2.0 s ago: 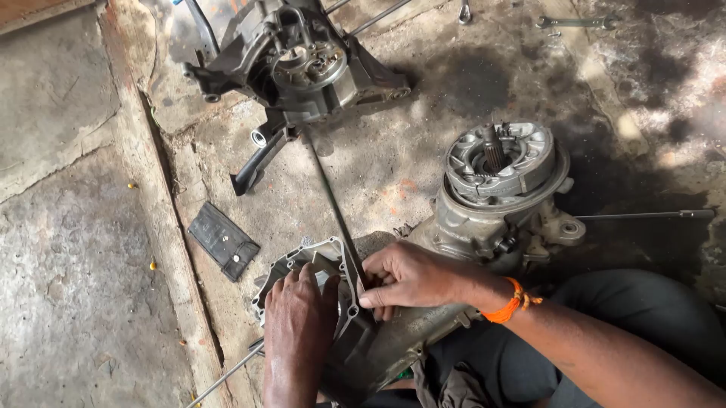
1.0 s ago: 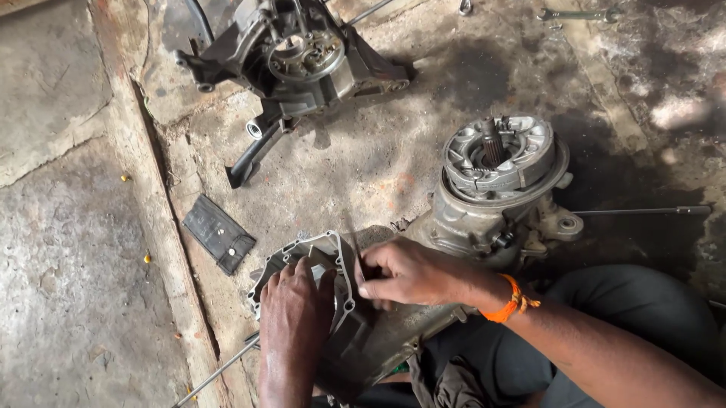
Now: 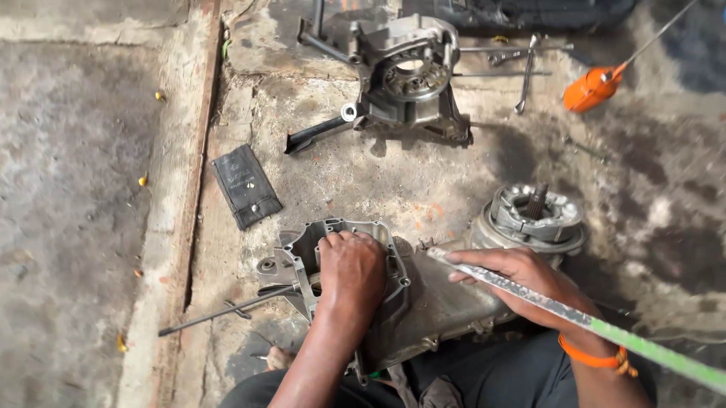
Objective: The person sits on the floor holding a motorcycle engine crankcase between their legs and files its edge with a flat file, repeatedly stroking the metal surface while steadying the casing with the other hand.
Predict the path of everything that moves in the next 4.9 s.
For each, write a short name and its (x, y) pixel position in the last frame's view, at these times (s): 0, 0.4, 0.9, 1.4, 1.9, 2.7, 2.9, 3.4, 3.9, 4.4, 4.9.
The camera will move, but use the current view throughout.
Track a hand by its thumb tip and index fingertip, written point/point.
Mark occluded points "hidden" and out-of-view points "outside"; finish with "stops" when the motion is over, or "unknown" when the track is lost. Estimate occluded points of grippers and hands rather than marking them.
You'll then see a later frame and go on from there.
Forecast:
green and black hacksaw blade: (596, 325) (598, 280) (578, 328) (561, 275) (508, 210) (484, 192) (479, 192) (526, 228) (495, 208) (474, 193) (484, 208)
right hand: (476, 283)/(453, 254) (468, 273)/(457, 271) (445, 313)/(439, 303) (425, 310)/(422, 305) (424, 296)/(426, 294) (421, 285)/(427, 286) (415, 286)/(419, 285) (417, 282)/(414, 282) (416, 282)/(416, 280) (412, 276)/(412, 275) (410, 282)/(409, 277)

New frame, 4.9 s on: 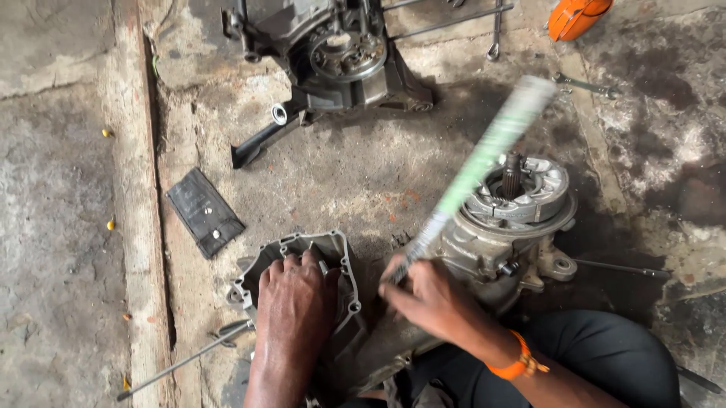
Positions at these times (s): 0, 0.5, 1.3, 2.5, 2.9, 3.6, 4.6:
green and black hacksaw blade: (463, 188) (470, 193) (500, 216) (461, 187) (412, 185) (399, 194) (425, 187)
left hand: (334, 273)/(304, 264) (336, 272)/(304, 258) (335, 271)/(302, 257) (337, 272)/(303, 260) (338, 275)/(304, 253) stops
right hand: (386, 288)/(387, 280) (382, 297)/(387, 290) (379, 306)/(379, 306) (380, 296)/(375, 292) (380, 312)/(375, 306) (381, 311)/(374, 304) (373, 303)/(366, 298)

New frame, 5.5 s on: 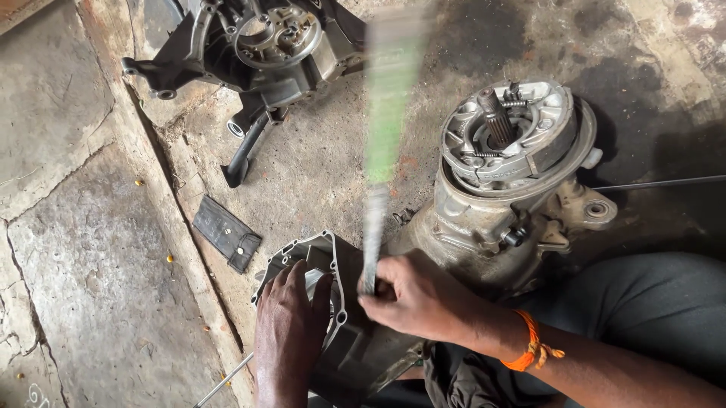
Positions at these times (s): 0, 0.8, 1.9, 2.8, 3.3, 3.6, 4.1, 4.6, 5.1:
green and black hacksaw blade: (382, 159) (384, 165) (428, 174) (410, 165) (390, 158) (393, 161) (392, 167) (383, 163) (388, 157)
right hand: (361, 303)/(372, 300) (363, 302)/(367, 301) (365, 307)/(375, 299) (371, 307)/(376, 308) (365, 314)/(368, 309) (364, 310)/(364, 306) (377, 313)/(372, 309) (369, 321)/(364, 312) (373, 310)/(371, 298)

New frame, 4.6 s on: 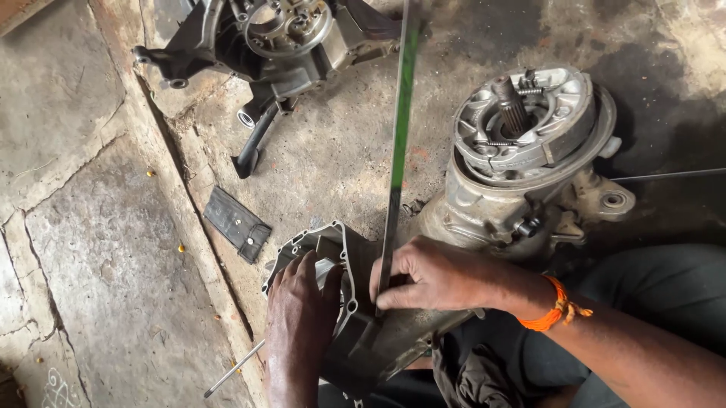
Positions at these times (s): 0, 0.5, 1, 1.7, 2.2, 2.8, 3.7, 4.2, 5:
green and black hacksaw blade: (399, 150) (405, 144) (406, 147) (408, 136) (401, 137) (384, 142) (380, 154) (446, 156) (476, 170)
right hand: (383, 307)/(377, 299) (387, 297)/(384, 285) (391, 299)/(388, 289) (397, 289)/(420, 279) (379, 287)/(383, 281) (388, 296)/(387, 289) (384, 300)/(391, 293) (379, 294)/(400, 295) (372, 289)/(381, 286)

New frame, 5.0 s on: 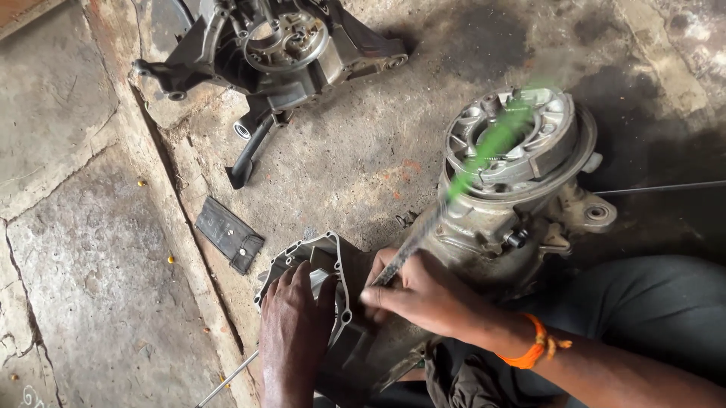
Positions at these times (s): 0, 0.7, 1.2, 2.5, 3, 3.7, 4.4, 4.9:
green and black hacksaw blade: (465, 181) (449, 180) (447, 169) (471, 174) (459, 175) (513, 200) (488, 213) (369, 155)
right hand: (366, 297)/(375, 294) (375, 286)/(383, 281) (375, 281)/(385, 271) (370, 282)/(377, 278) (374, 277)/(385, 273) (376, 295)/(386, 294) (372, 312)/(386, 307) (392, 284)/(403, 264)

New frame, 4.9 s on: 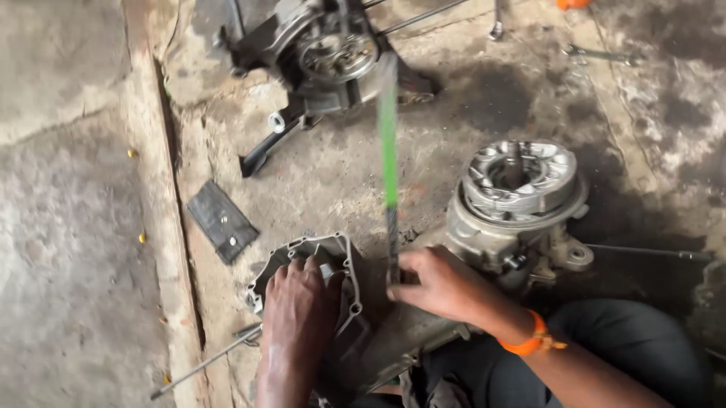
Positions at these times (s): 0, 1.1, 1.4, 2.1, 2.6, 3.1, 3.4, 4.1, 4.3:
green and black hacksaw blade: (390, 176) (471, 164) (462, 173) (455, 162) (441, 159) (429, 156) (415, 161) (418, 159) (419, 169)
right hand: (390, 294)/(400, 277) (427, 296)/(450, 296) (419, 306)/(434, 303) (425, 292)/(446, 295) (431, 290)/(458, 296) (428, 287)/(453, 283) (417, 299)/(427, 289) (423, 289)/(439, 285) (425, 299)/(449, 299)

